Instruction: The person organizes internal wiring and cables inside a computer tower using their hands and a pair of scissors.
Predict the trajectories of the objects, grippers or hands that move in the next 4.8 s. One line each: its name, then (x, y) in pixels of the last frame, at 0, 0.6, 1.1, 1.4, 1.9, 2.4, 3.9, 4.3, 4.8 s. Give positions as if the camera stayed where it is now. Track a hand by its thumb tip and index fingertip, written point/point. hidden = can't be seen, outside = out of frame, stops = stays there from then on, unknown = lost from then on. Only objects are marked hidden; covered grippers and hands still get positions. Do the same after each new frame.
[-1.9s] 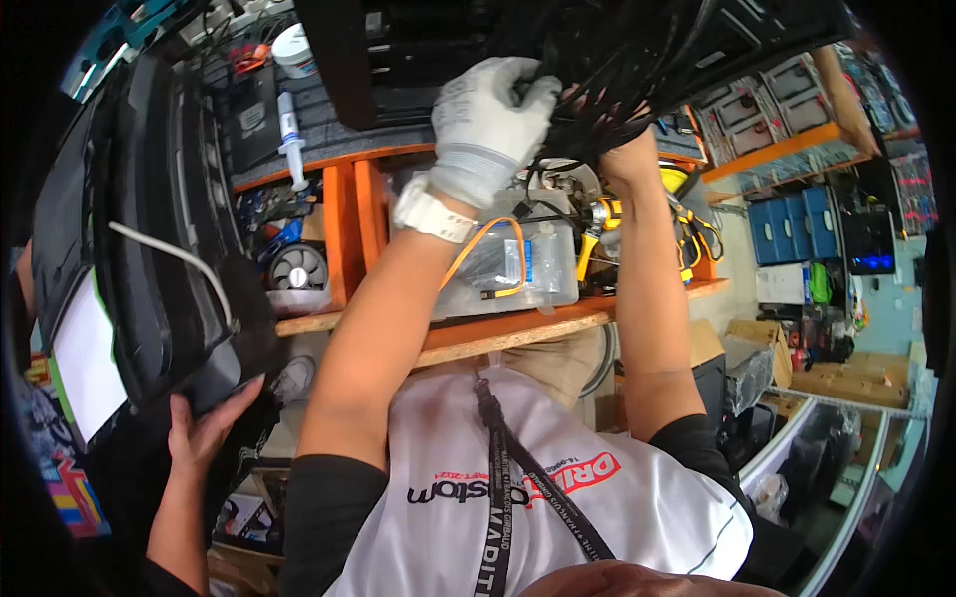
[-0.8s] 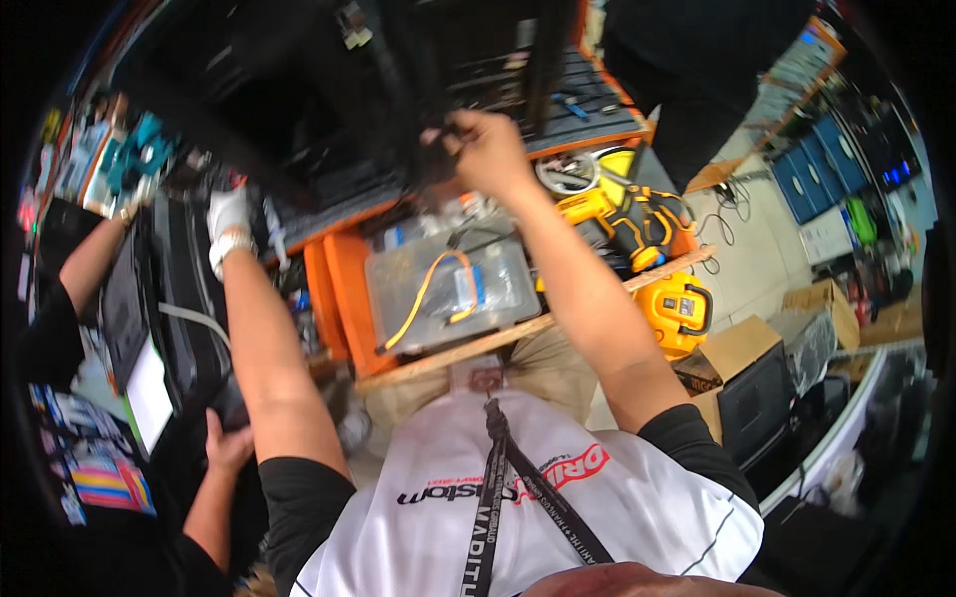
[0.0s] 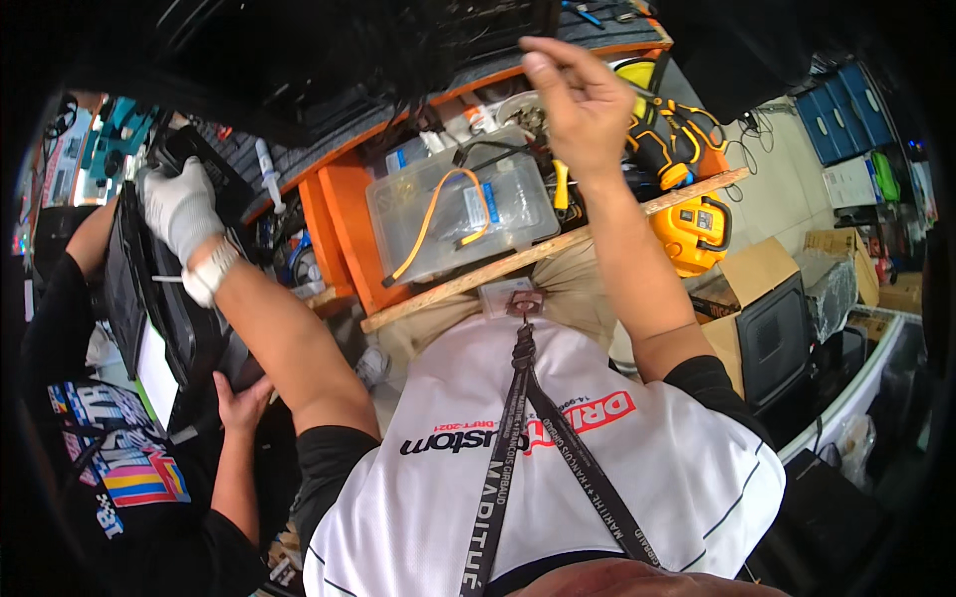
bundle of black cables: (396, 45) (396, 45) (396, 45) (409, 2) outside (383, 13) outside outside (425, 15)
black smartphone: (202, 169) (278, 179) (362, 195) (418, 209) stops
left hand: (186, 155)/(163, 167) (456, 208)/(451, 186) (453, 189)/(435, 177) (385, 45)/(386, 49) (411, 85)/(395, 72) (330, 90)/(338, 82) (424, 45)/(412, 48) (418, 45)/(403, 46) (418, 40)/(408, 46)
right hand: (525, 65)/(524, 49) (550, 56)/(548, 63) (536, 31)/(533, 26) (508, 22)/(499, 19) (509, 36)/(508, 39) (472, 46)/(456, 62) (507, 55)/(516, 53) (527, 33)/outside (505, 43)/(500, 50)

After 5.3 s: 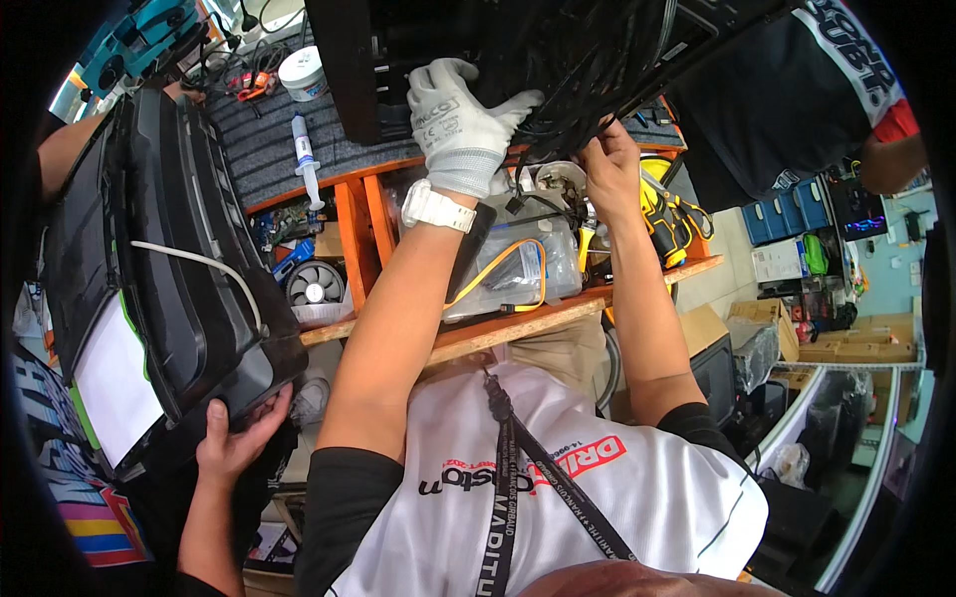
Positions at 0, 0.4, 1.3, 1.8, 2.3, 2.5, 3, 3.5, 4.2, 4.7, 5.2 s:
bundle of black cables: (583, 82) (575, 72) (599, 73) (603, 38) (586, 66) (589, 76) (585, 91) (593, 81) (585, 105) (567, 108) (542, 90)
left hand: (529, 97)/(479, 76) (529, 95)/(471, 63) (542, 95)/(511, 87) (538, 97)/(519, 87) (531, 97)/(556, 67) (528, 96)/(554, 64) (533, 92)/(512, 85) (537, 103)/(528, 86) (520, 100)/(506, 81) (510, 103)/(489, 80) (499, 105)/(493, 82)
right hand: (576, 132)/(572, 126) (565, 103)/(555, 95) (603, 114)/(602, 94) (629, 128)/(622, 122) (581, 121)/(563, 101) (561, 104)/(558, 93) (569, 93)/(567, 91) (578, 98)/(571, 87) (566, 111)/(563, 99) (577, 121)/(571, 103) (563, 93)/(557, 92)

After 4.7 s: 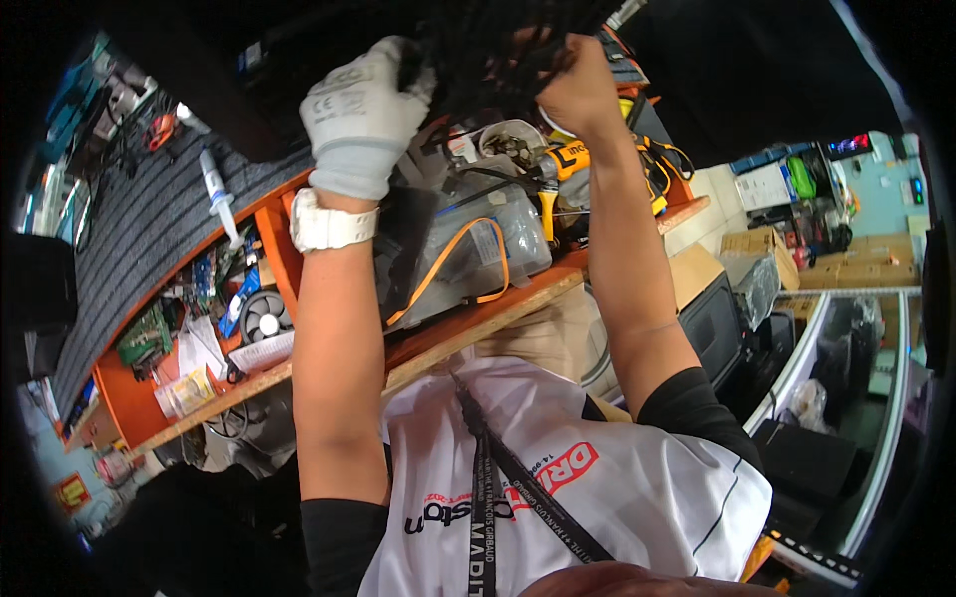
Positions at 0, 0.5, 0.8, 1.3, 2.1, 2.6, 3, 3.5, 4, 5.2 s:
bundle of black cables: (493, 60) (458, 47) (452, 46) (452, 42) (519, 24) (523, 31) (519, 40) (514, 40) (515, 41) (507, 33)
left hand: (423, 70)/(394, 51) (411, 76)/(399, 52) (411, 75)/(407, 51) (394, 73)/(392, 51) (436, 56)/(400, 42) (436, 49)/(371, 24) (434, 51)/(370, 27) (427, 38)/(345, 1) (426, 43)/outside (425, 37)/outside
right hand: (509, 73)/(497, 53) (483, 44)/(477, 45) (494, 43)/(482, 48) (493, 48)/(484, 44) (533, 42)/(521, 31) (525, 44)/(522, 39) (521, 40)/(511, 31) (517, 36)/(509, 29) (535, 29)/(517, 23) (507, 26)/(508, 25)

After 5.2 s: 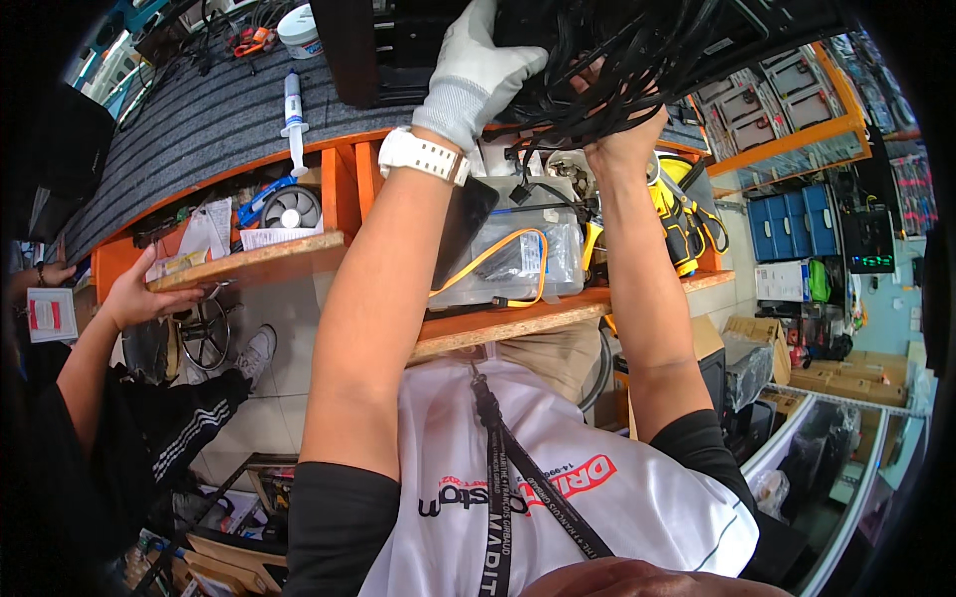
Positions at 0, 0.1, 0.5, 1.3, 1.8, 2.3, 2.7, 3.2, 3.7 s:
bundle of black cables: (615, 72) (613, 73) (580, 67) (616, 64) (620, 81) (630, 72) (669, 49) (679, 60) (672, 64)
left hand: (548, 48)/outside (514, 47)/outside (513, 45)/(480, 24) (534, 56)/(532, 46) (547, 61)/(554, 43) (546, 57)/(562, 24) (555, 47)/(563, 22) (554, 52)/(552, 26) (550, 37)/outside
right hand: (615, 65)/(616, 64) (604, 63)/(605, 64) (570, 66)/(571, 61) (574, 71)/(578, 61) (575, 70)/(571, 63) (580, 75)/(585, 65) (592, 86)/(584, 75) (594, 93)/(586, 75) (585, 91)/(592, 70)

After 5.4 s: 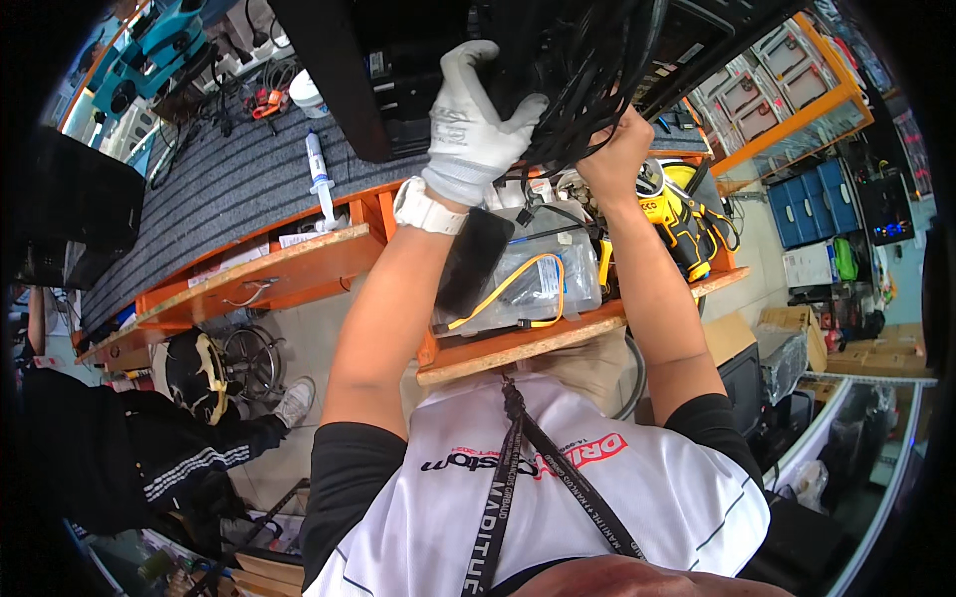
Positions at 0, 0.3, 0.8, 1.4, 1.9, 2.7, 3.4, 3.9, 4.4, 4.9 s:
bundle of black cables: (583, 87) (599, 80) (586, 87) (583, 98) (587, 98) (589, 89) (556, 56) (536, 47) (551, 47) (515, 14)
left hand: (546, 103)/(490, 53) (552, 105)/(557, 90) (538, 102)/(544, 90) (545, 93)/(500, 41) (539, 88)/(493, 58) (545, 92)/(503, 59) (525, 93)/(486, 60) (515, 76)/(499, 53) (577, 130)/(533, 74) (540, 105)/(522, 83)
right hand: (579, 110)/(580, 102) (577, 107)/(580, 103) (609, 92)/(612, 88) (577, 120)/(582, 106) (570, 106)/(566, 92) (573, 107)/(580, 97) (555, 109)/(559, 102) (525, 157)/(538, 136) (534, 160)/(546, 140) (524, 188)/(512, 150)

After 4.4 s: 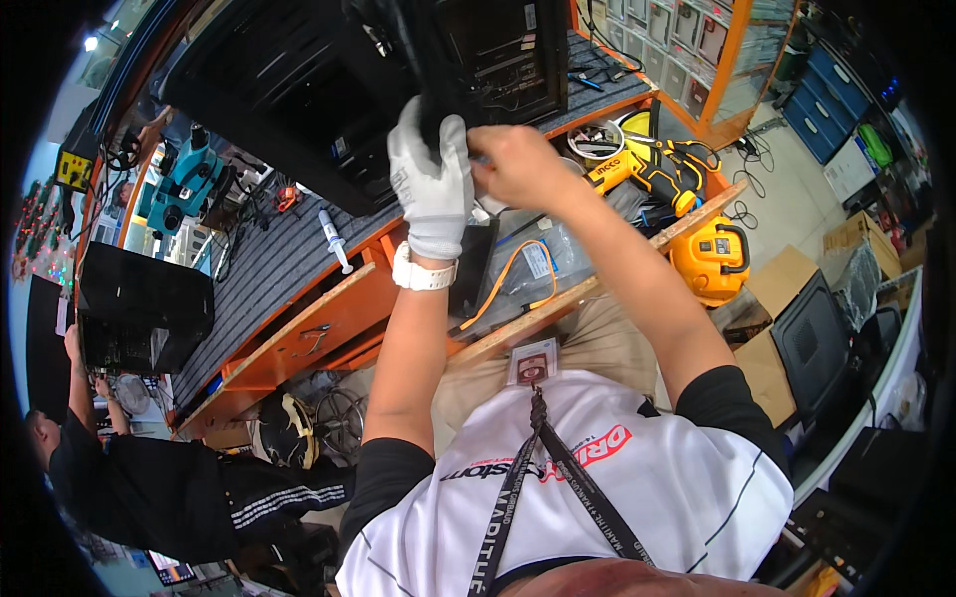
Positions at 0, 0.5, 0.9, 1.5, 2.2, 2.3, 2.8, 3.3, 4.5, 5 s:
bundle of black cables: (430, 82) (390, 76) (384, 79) (443, 87) (458, 68) (458, 78) (411, 75) (391, 73) (417, 106) (448, 100)
left hand: (475, 131)/(427, 108) (445, 126)/(429, 118) (420, 134)/(416, 132) (420, 105)/(420, 106) (484, 97)/(437, 79) (495, 107)/(431, 78) (459, 103)/(439, 92) (434, 117)/(405, 97) (473, 148)/(383, 123) (460, 173)/(421, 142)
right hand: (468, 169)/(473, 149) (458, 192)/(442, 168) (476, 96)/(478, 75) (487, 86)/(484, 88) (496, 127)/(484, 117) (490, 131)/(478, 122) (454, 130)/(449, 118) (507, 122)/(508, 85) (472, 132)/(472, 124) (494, 125)/(513, 70)

